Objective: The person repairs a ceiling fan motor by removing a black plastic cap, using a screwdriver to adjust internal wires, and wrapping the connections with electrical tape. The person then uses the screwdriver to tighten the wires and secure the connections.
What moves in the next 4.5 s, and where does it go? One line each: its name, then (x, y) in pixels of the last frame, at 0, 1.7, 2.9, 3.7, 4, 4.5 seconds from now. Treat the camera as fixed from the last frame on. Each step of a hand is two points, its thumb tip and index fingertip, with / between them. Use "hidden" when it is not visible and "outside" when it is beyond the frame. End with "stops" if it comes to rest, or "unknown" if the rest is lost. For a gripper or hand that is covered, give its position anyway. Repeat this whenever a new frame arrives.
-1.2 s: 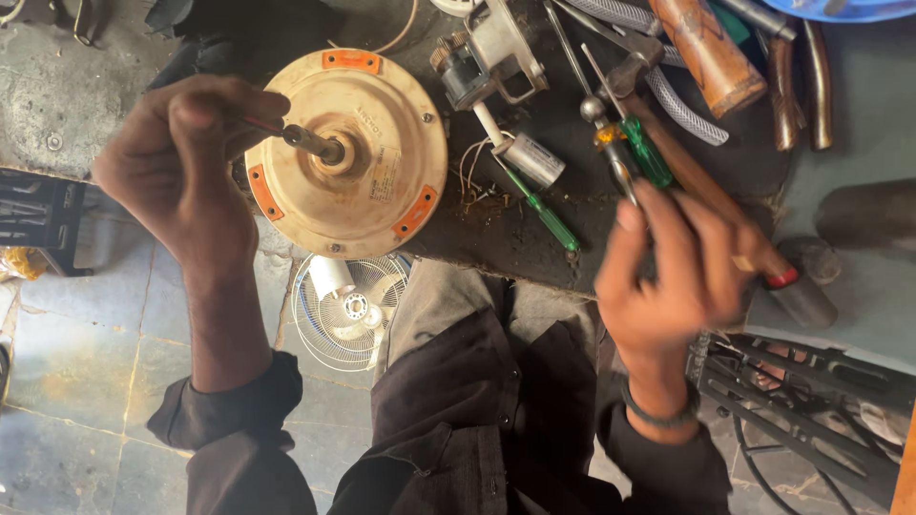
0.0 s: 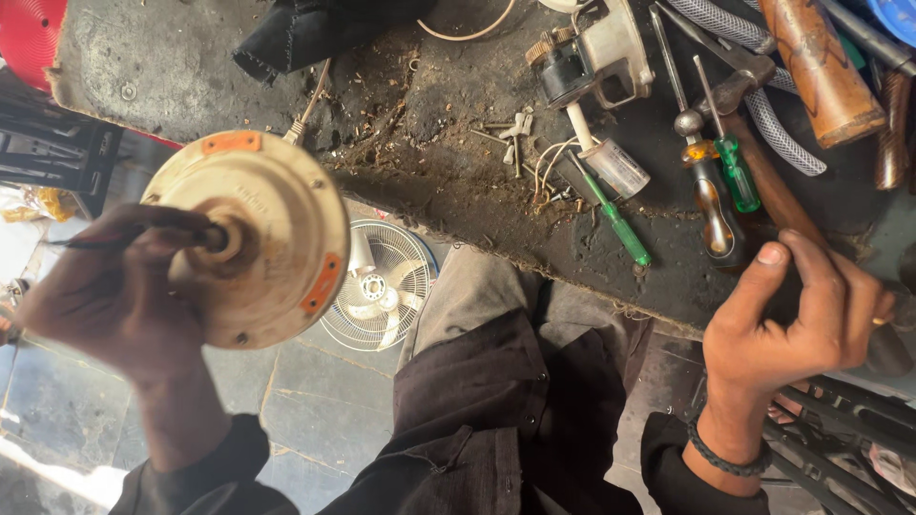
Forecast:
cream ceiling fan motor: (243, 239) (403, 150) stops
translucent white plastic clip: hidden hidden (277, 58) (344, 102) (358, 77) (275, 63)
left hand: (164, 227)/(181, 231) (310, 25)/outside (263, 85)/(251, 45) (352, 134)/(310, 85) (347, 105)/(315, 69) (236, 89)/(255, 52)
right hand: (773, 278)/(778, 256) (777, 269)/(773, 256) (495, 211)/(516, 175) (378, 140)/(388, 102) (383, 151)/(391, 111) (350, 129)/(345, 101)

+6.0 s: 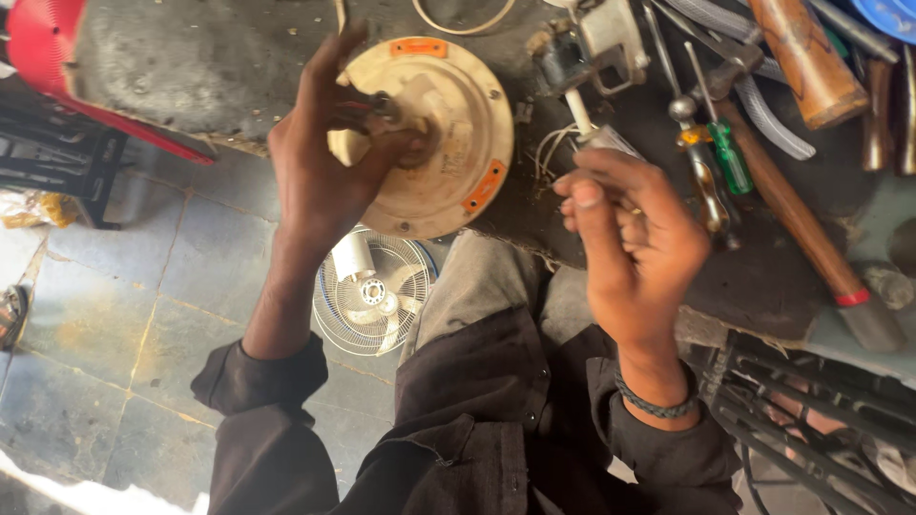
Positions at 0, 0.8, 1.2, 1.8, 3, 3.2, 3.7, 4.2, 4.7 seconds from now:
cream ceiling fan motor: (418, 137) (429, 141) (426, 139) (390, 122) (427, 107) (434, 108) (451, 108) (442, 119) (442, 119)
translucent white plastic clip: (401, 107) (402, 109) (403, 106) (356, 55) (386, 60) (385, 67) (389, 78) stops
left hand: (417, 138)/(371, 53) (395, 120)/(365, 135) (362, 117)/(364, 118) (320, 41)/(333, 47) (370, 61)/(350, 53) (373, 55)/(352, 50) (379, 63)/(354, 45) (361, 105)/(346, 77) (367, 113)/(361, 86)
right hand: (589, 184)/(590, 160) (602, 219)/(610, 204) (581, 205)/(587, 192) (494, 180)/(495, 156) (407, 108)/(408, 91) (408, 110)/(412, 92) (405, 128)/(412, 107) (412, 132)/(412, 112) (418, 128)/(418, 104)

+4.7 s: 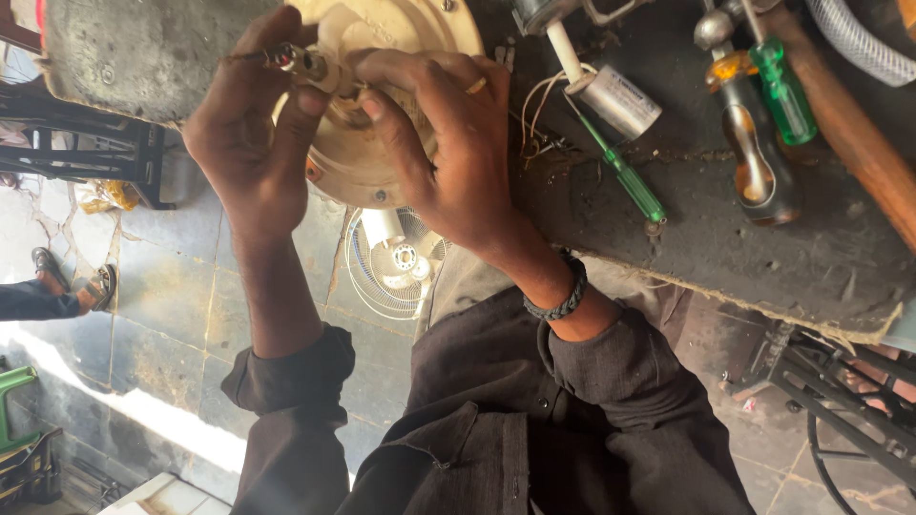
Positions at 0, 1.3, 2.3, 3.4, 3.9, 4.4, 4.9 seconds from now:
cream ceiling fan motor: (384, 93) (401, 95) (402, 104) (351, 105) (352, 98) (354, 82) (359, 87)
left hand: (311, 91)/(300, 57) (296, 35)/(297, 26) (292, 48)/(300, 42) (294, 69)/(284, 46) (294, 67)/(280, 41) (295, 65)/(284, 38) (294, 71)/(289, 41)
right hand: (370, 103)/(365, 72) (368, 113)/(370, 84) (363, 102)/(367, 75) (337, 103)/(333, 89) (332, 114)/(332, 91) (328, 107)/(349, 100) (332, 114)/(361, 113)

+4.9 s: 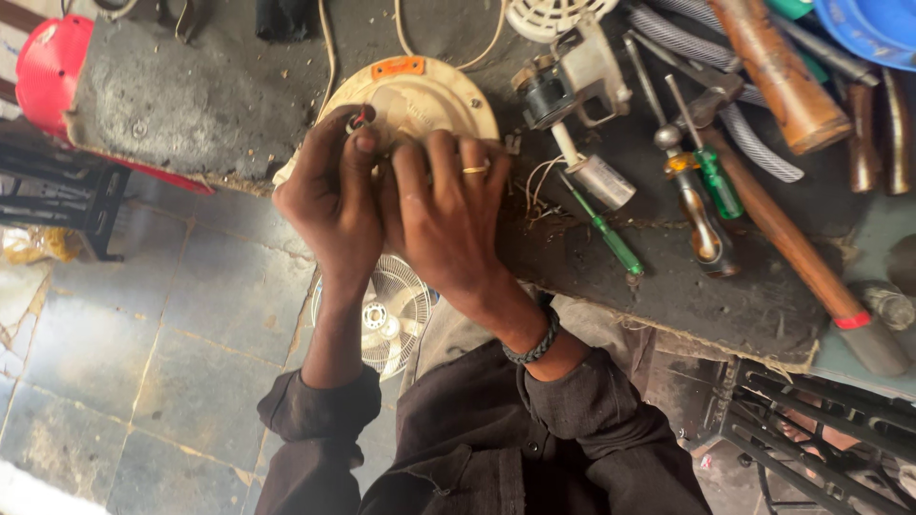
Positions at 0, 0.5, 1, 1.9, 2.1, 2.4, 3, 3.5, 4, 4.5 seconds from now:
cream ceiling fan motor: (404, 150) (404, 156) (408, 158) (409, 154) (411, 150) (422, 163) (421, 164) (415, 163) stops
translucent white plastic clip: (385, 114) (384, 120) (389, 128) (390, 124) (392, 126) (396, 133) stops
slim green tester screwdriver: (604, 229) (604, 229) (604, 229) (604, 229) (604, 229) (604, 229) (604, 229) (647, 249) (459, 202) (446, 205)
left hand: (356, 135)/(355, 113) (359, 138)/(355, 116) (367, 149)/(358, 126) (360, 156)/(362, 126) (365, 181)/(367, 127) (377, 170)/(372, 130) (398, 174)/(376, 136) (397, 164)/(375, 132) stops
right hand: (384, 168)/(405, 169) (382, 177)/(401, 163) (386, 182)/(409, 168) (383, 168)/(407, 180) (394, 174)/(414, 173) (395, 168)/(414, 172) (603, 260)/(637, 233) (636, 256)/(651, 235) (465, 223)/(472, 193) (454, 229)/(459, 203)

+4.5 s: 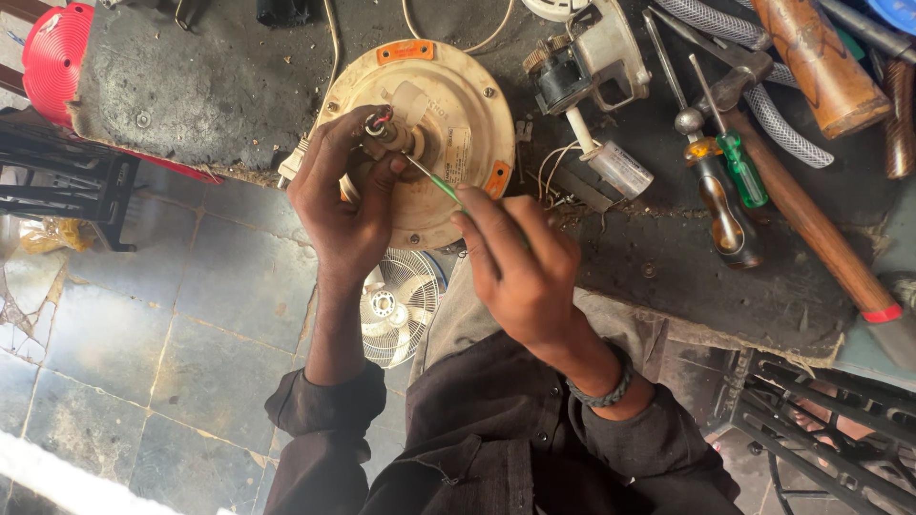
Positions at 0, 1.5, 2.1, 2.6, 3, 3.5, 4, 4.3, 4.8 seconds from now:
translucent white plastic clip: (402, 114) (409, 111) (406, 124) (411, 102) (414, 109) (407, 119) (409, 121) (394, 163) (394, 163)
slim green tester screwdriver: (451, 193) (453, 193) (453, 191) (449, 181) (442, 183) (447, 202) (455, 200) (796, 58) (734, 80)
left hand: (400, 152)/(373, 109) (406, 157)/(381, 112) (404, 162)/(381, 116) (394, 142)/(381, 100) (400, 152)/(386, 108) (403, 155)/(384, 110) (397, 159)/(382, 117) (417, 191)/(373, 141) (488, 240)/(487, 219)
right hand: (459, 217)/(465, 191) (445, 195)/(467, 194) (447, 203)/(462, 190) (453, 191)/(442, 198) (469, 216)/(438, 155) (445, 202)/(435, 162) (472, 191)/(447, 161) (711, 93)/(752, 51) (711, 179)/(746, 140)

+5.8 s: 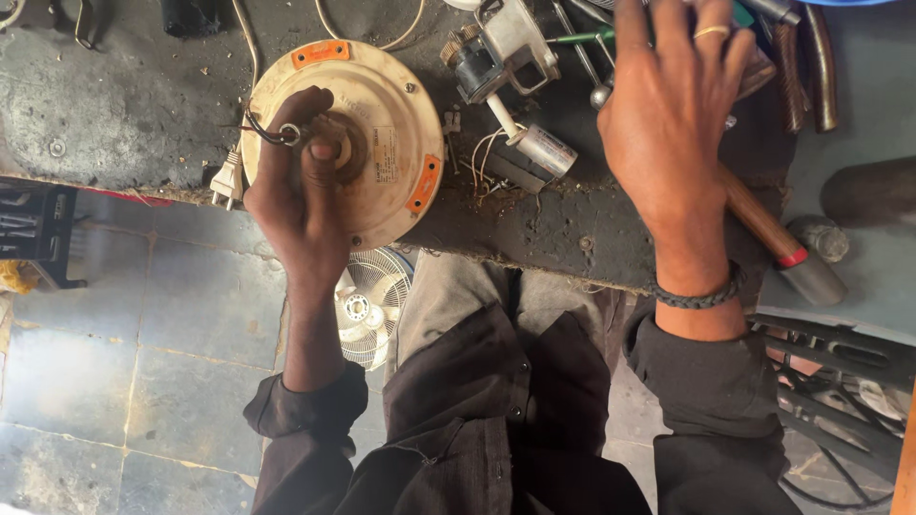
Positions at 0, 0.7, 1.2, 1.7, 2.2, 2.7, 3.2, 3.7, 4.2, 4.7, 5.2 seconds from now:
cream ceiling fan motor: (343, 143) (311, 131) (329, 141) (342, 153) (341, 141) (345, 143) (343, 133) (346, 134) (346, 135) (347, 133) (353, 131)
translucent white plastic clip: hidden hidden (285, 154) (304, 173) (306, 160) (310, 160) (317, 148) (316, 149) (314, 151) (325, 152) (334, 143)
slim green tester screwdriver: (608, 34) (572, 150) (373, 193) (361, 193) (363, 182) (364, 178) (363, 178) (385, 171) (378, 160) (367, 180) (376, 164)
left hand: (319, 136)/(308, 101) (253, 97)/(266, 77) (275, 106)/(285, 92) (300, 128)/(311, 127) (288, 126)/(300, 120) (295, 125)/(304, 128) (296, 116)/(301, 121) (295, 118)/(308, 134) (294, 119)/(309, 133) (302, 121)/(307, 124) (311, 122)/(307, 91)
right hand: (645, 79)/(633, 4) (579, 196)/(585, 135) (387, 199)/(375, 171) (364, 194)/(350, 173) (366, 191)/(348, 159) (363, 185)/(343, 163) (377, 177)/(338, 154) (375, 178)/(355, 156) (368, 164)/(345, 145) (384, 181)/(350, 159) (369, 180)/(356, 152)

